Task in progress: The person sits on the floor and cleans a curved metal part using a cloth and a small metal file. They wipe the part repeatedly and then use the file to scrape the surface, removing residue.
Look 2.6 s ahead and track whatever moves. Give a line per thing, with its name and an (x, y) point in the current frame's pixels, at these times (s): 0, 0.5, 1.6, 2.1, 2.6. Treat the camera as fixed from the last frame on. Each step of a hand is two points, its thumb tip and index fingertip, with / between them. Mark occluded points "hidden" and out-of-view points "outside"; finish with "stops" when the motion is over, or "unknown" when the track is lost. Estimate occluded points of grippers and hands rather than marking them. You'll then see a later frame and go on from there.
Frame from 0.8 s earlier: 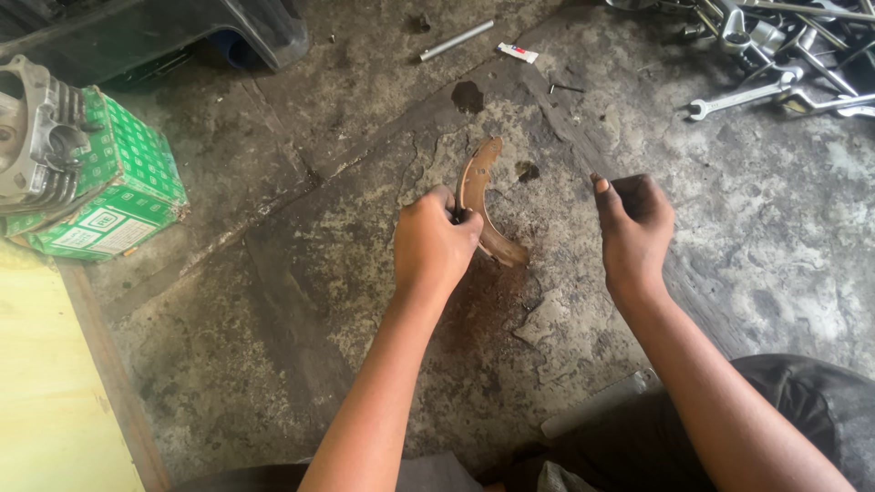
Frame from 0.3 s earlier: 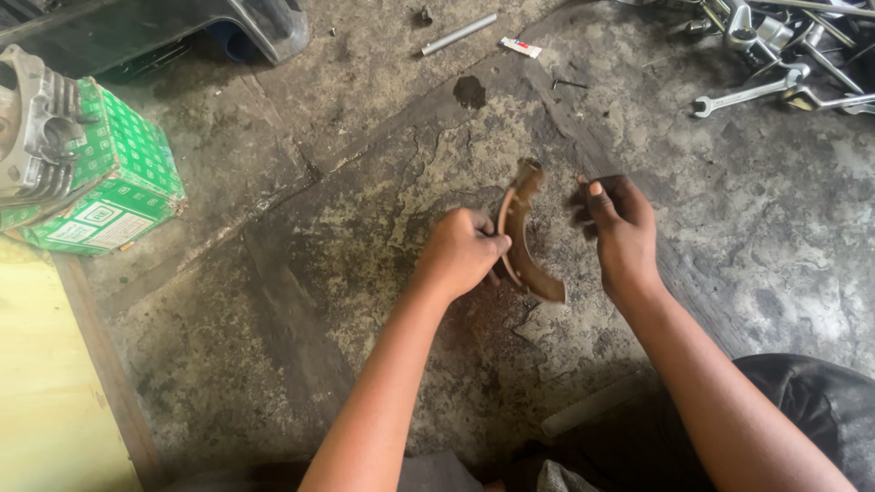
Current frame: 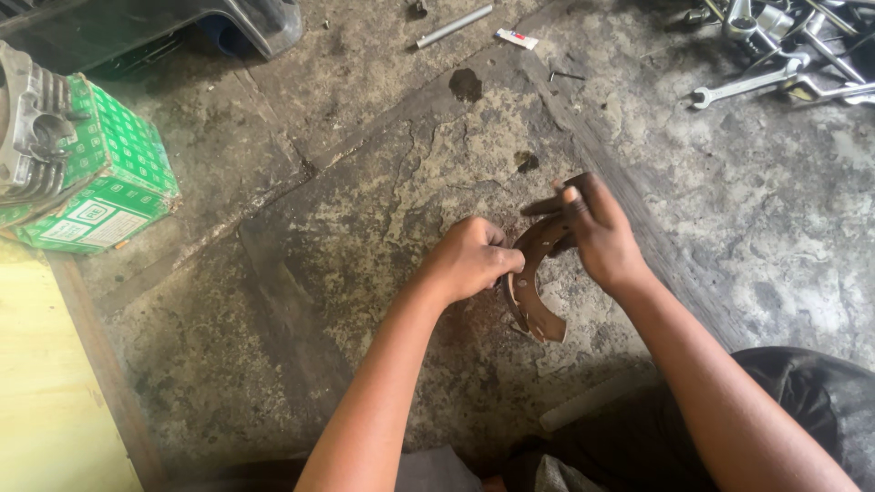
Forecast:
curved rusty metal brake shoe: (525, 276) (506, 262) (488, 266) (522, 213) (530, 206)
left hand: (515, 263)/(500, 270) (505, 233)/(493, 254) (492, 176)/(487, 202) (533, 266)/(509, 282) (500, 244)/(484, 231)
right hand: (570, 192)/(558, 197) (559, 208)/(540, 212) (505, 275)/(503, 264) (533, 244)/(539, 243) (523, 243)/(531, 236)

